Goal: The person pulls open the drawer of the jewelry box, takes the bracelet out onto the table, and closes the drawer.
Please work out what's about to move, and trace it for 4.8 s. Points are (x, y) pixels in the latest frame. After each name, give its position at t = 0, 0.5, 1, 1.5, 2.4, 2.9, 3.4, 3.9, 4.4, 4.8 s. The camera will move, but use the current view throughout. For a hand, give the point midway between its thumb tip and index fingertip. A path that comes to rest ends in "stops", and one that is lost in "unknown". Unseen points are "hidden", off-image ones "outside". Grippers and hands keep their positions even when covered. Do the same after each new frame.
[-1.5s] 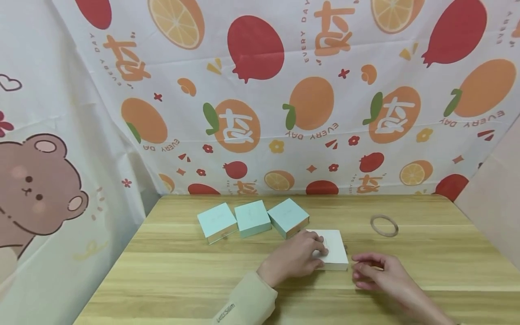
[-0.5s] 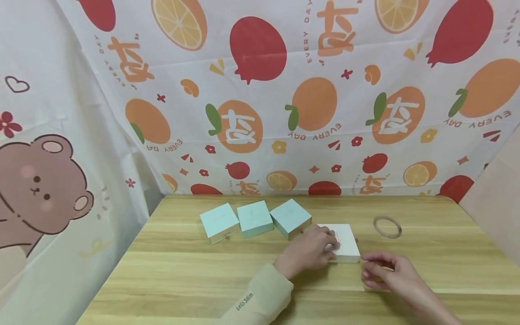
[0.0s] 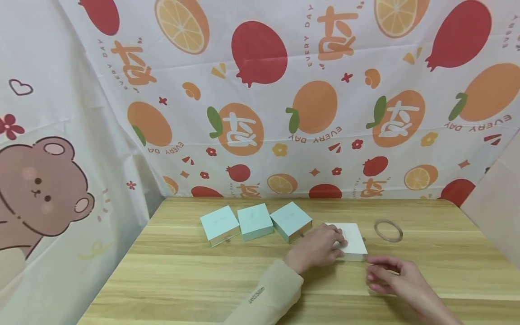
white jewelry box: (347, 241) (352, 237) (355, 232) stops
mint green jewelry box: (291, 220) (291, 220) (291, 220) (291, 220) (291, 220) (291, 221) (279, 222) (281, 237) (284, 260) (282, 262)
mint green jewelry box: (255, 221) (255, 221) (255, 221) (255, 221) (255, 221) (255, 221) (244, 220) (240, 223) stops
mint green jewelry box: (220, 225) (220, 225) (220, 225) (220, 225) (220, 225) (220, 225) (212, 226) (207, 227) stops
left hand: (331, 251) (337, 247) (341, 242) (343, 240) (333, 233) (279, 243) (264, 239) (264, 255) (270, 268) (271, 270)
right hand: (355, 268) (362, 268) (365, 265) (368, 267) (371, 266) (370, 269) (371, 269) (367, 267) (359, 271) (346, 273)

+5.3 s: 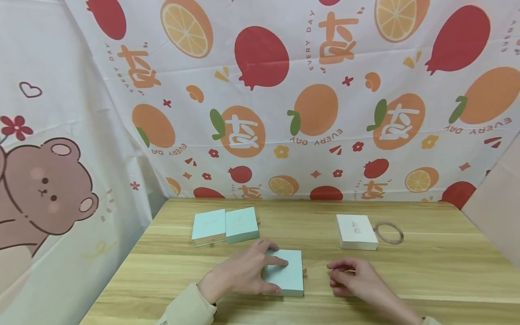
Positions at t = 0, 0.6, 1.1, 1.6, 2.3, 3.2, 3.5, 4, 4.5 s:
right hand: (316, 273) (291, 272) (288, 275) (289, 280) (289, 280) (293, 281) (295, 280) (298, 281) (301, 281)

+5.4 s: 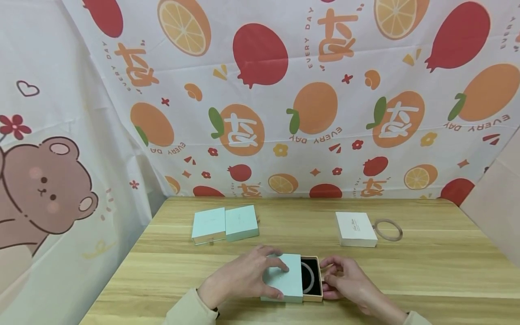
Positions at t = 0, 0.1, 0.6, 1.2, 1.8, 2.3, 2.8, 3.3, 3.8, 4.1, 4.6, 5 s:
right hand: (309, 276) (309, 276) (312, 277) (314, 277) (317, 277) (320, 277) (323, 277) (325, 277) (326, 272) (320, 264) (309, 273) (312, 271)

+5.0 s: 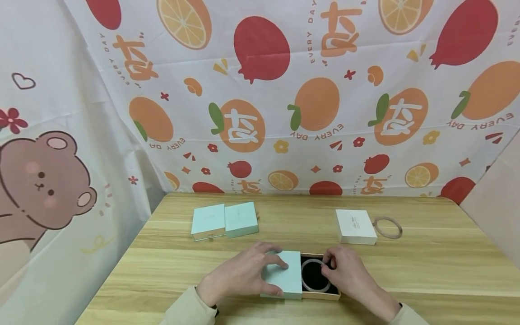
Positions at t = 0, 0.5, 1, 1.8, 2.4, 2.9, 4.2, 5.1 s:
grayish bangle bracelet: (316, 274) (319, 273) (321, 274) (323, 256) (325, 241) (327, 240) (324, 233) (323, 231)
right hand: (311, 269) (316, 265) (316, 266) (321, 251) (322, 241) (319, 237) (314, 244) (312, 242)

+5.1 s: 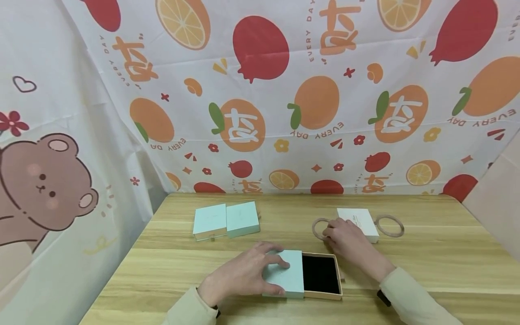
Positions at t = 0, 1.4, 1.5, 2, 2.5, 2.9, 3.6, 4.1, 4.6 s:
mint green jewelry box: (298, 274) (296, 274) (296, 273) (295, 273) (293, 273) (290, 274) stops
right hand: (314, 241) (322, 270) (322, 270) (319, 270) (314, 269) (309, 270) (306, 270) (304, 270) (301, 269)

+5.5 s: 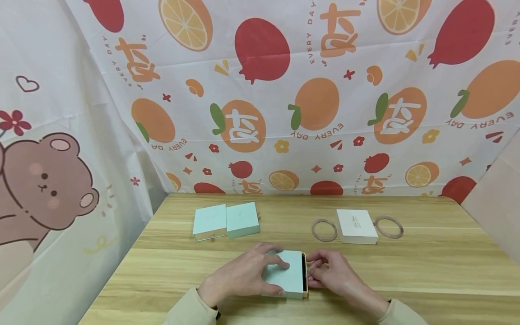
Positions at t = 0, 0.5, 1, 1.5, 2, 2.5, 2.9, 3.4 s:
mint green jewelry box: (284, 274) (284, 273) (283, 273) (284, 272) (285, 270) (286, 246) (286, 239) (287, 234)
left hand: (273, 283) (272, 284) (273, 283) (273, 284) (274, 281) (274, 256) (275, 249) (277, 244)
right hand: (294, 269) (291, 269) (289, 268) (298, 267) (317, 266) (322, 267) (325, 266) (327, 264)

